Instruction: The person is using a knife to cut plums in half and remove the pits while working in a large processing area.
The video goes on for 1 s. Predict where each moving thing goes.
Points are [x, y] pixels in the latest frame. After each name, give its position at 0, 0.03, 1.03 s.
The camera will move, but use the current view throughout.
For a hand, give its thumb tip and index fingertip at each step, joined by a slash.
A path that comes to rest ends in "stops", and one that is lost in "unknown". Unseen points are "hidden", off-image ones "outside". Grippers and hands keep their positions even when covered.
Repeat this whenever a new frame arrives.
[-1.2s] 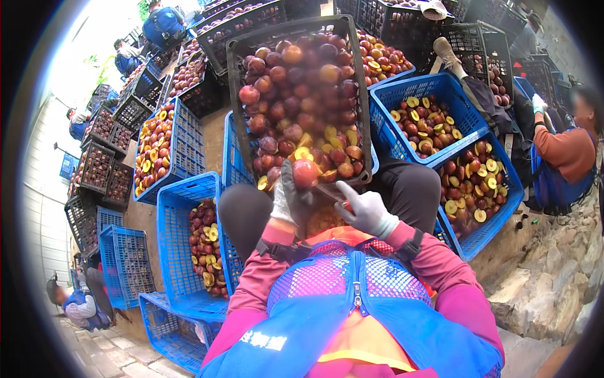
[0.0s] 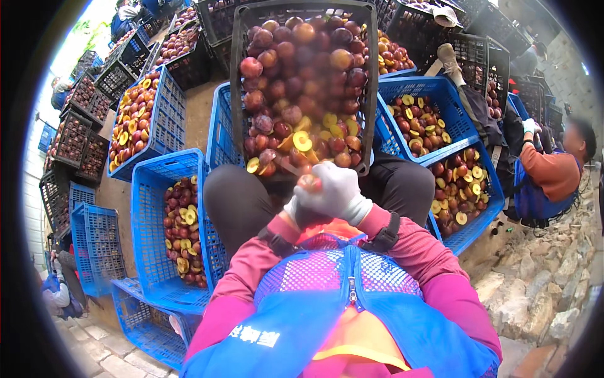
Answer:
red plum: [310, 183] [314, 175] [324, 155]
small paring knife: [294, 171] [296, 166] [349, 117]
left hand: [328, 187]/[334, 181] [323, 185]/[329, 180] [318, 140]/[324, 133]
right hand: [307, 177]/[320, 171] [302, 177]/[314, 169] [345, 133]/[338, 130]

